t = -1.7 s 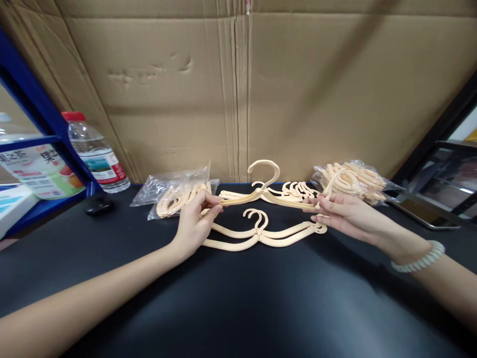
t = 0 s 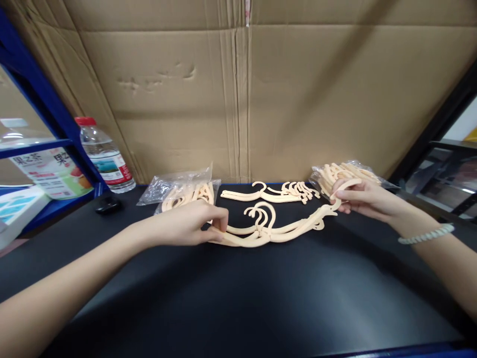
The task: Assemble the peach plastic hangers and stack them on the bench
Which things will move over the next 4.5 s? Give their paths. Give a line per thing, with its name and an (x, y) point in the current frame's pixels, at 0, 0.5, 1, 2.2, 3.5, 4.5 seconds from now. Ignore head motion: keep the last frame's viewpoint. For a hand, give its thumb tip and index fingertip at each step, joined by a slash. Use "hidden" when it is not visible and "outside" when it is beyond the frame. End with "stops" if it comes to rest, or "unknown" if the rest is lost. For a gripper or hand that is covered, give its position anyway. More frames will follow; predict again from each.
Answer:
peach plastic hanger: (267, 234) (263, 235) (260, 222) stops
peach plastic hanger: (259, 227) (259, 227) (257, 214) stops
peach plastic hanger: (262, 233) (262, 233) (260, 218) stops
small peach hanger extension arm: (341, 191) (332, 229) (322, 219) (321, 220) (327, 220) (327, 220)
left hand: (223, 236)/(220, 238) (217, 249)/(213, 252) (219, 226)/(218, 226) (241, 232)/(249, 220) (237, 232)/(251, 223) (230, 205)/(239, 201)
right hand: (333, 194)/(333, 197) (329, 228)/(332, 228) (318, 209)/(319, 209) (304, 229)/(297, 219) (322, 193)/(318, 194) (318, 195)/(314, 200)

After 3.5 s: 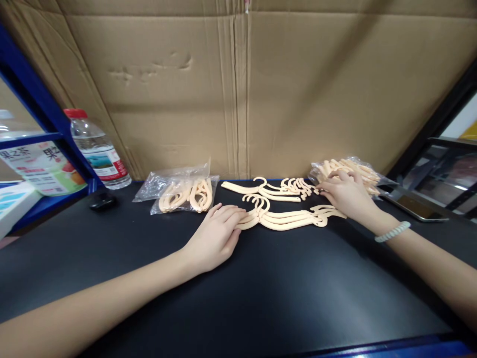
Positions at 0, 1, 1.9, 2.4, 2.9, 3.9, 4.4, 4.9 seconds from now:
peach plastic hanger: (261, 191) (261, 191) (266, 179) (257, 196) (256, 201) stops
small peach hanger extension arm: (313, 187) (314, 184) (328, 171) (312, 179) (310, 172) (319, 191) (316, 192) (319, 189)
left hand: (236, 228)/(250, 220) (229, 202)/(238, 197) (242, 180)/(244, 182) (239, 215)/(244, 215) stops
right hand: (321, 190)/(317, 190) (317, 191)/(314, 196) (343, 168)/(342, 173) (322, 183)/(331, 192) (315, 188)/(314, 191) (312, 210)/(317, 209) (309, 214)/(315, 214) (304, 215)/(314, 209)

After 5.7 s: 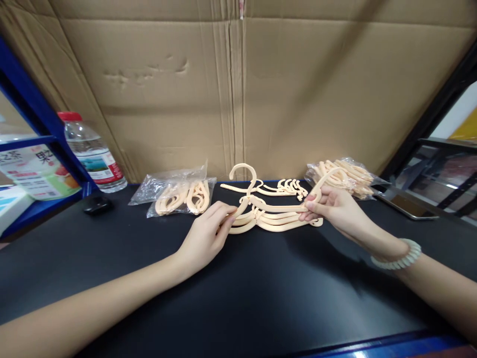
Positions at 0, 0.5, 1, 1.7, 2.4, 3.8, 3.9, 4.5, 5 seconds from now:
peach plastic hanger: (250, 197) (240, 190) (259, 229) (257, 222) (256, 223) (255, 223) (254, 223) (256, 224) (258, 229)
small peach hanger extension arm: (320, 186) (323, 188) (326, 220) (321, 219) (321, 221) (330, 224) stops
left hand: (234, 217)/(240, 216) (228, 212)/(231, 205) (237, 238)/(235, 244) (232, 229)/(236, 231) (231, 232)/(238, 230) (226, 235)/(237, 230) (224, 231)/(235, 227) (228, 222)/(236, 216) (237, 191)/(243, 188)
right hand: (299, 204)/(308, 202) (327, 178)/(324, 183) (327, 217)/(328, 220) (321, 219)/(324, 217) (311, 202)/(319, 208) (322, 196)/(327, 201) (322, 195)/(327, 200) (316, 192)/(313, 191) (299, 198)/(288, 197)

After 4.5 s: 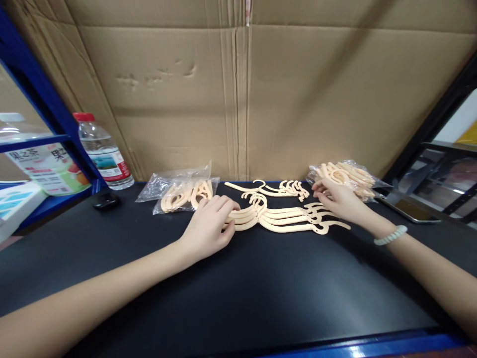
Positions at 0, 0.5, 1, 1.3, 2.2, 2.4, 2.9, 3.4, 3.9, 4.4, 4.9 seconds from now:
peach plastic hanger: (261, 189) (261, 188) (257, 181) (254, 166) (253, 201) (254, 201) (253, 201) (256, 206) (258, 210) (258, 210) (255, 202)
small peach hanger extension arm: (304, 192) (304, 192) (311, 186) (319, 174) (319, 194) (320, 193) (328, 180) (323, 194) (317, 198) (316, 197) (318, 194)
left hand: (231, 220)/(239, 214) (239, 190)/(246, 188) (248, 187)/(245, 185) (240, 178)/(241, 179) (240, 215)/(240, 216) stops
right hand: (317, 193)/(314, 192) (301, 199)/(290, 198) (306, 186)/(302, 187) (322, 173)/(329, 176) (315, 188)/(308, 186) (317, 190)/(311, 177) (312, 195)/(310, 197) (314, 212)/(313, 213) (310, 215)/(315, 215) (308, 212)/(314, 213) (303, 212)/(312, 209)

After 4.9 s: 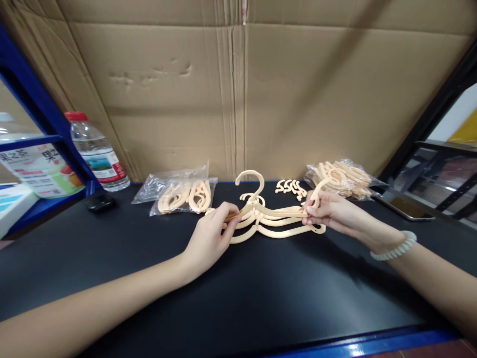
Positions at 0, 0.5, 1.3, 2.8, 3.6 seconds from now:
peach plastic hanger: (258, 223) (258, 223) (258, 223) (257, 210) (257, 206)
peach plastic hanger: (257, 228) (257, 228) (257, 228) (256, 214) (258, 210)
peach plastic hanger: (257, 217) (257, 217) (257, 217) (257, 206) (257, 202)
left hand: (237, 219)/(239, 218) (235, 218)/(237, 217) (233, 216)/(235, 213) (235, 221)/(238, 224) (226, 212)/(222, 197)
right hand: (302, 211)/(311, 208) (301, 210)/(311, 207) (304, 202)/(302, 201) (317, 218)/(321, 218) (287, 224)/(282, 193)

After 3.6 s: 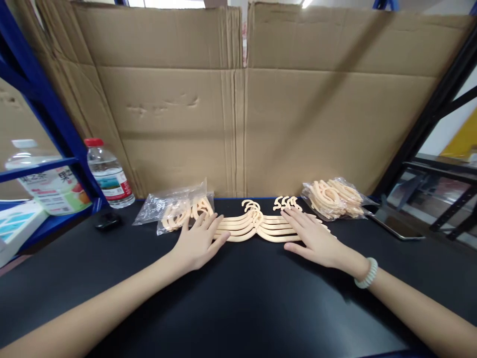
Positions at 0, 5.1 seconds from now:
right hand: (284, 245)/(279, 214) (346, 132)/(331, 137)

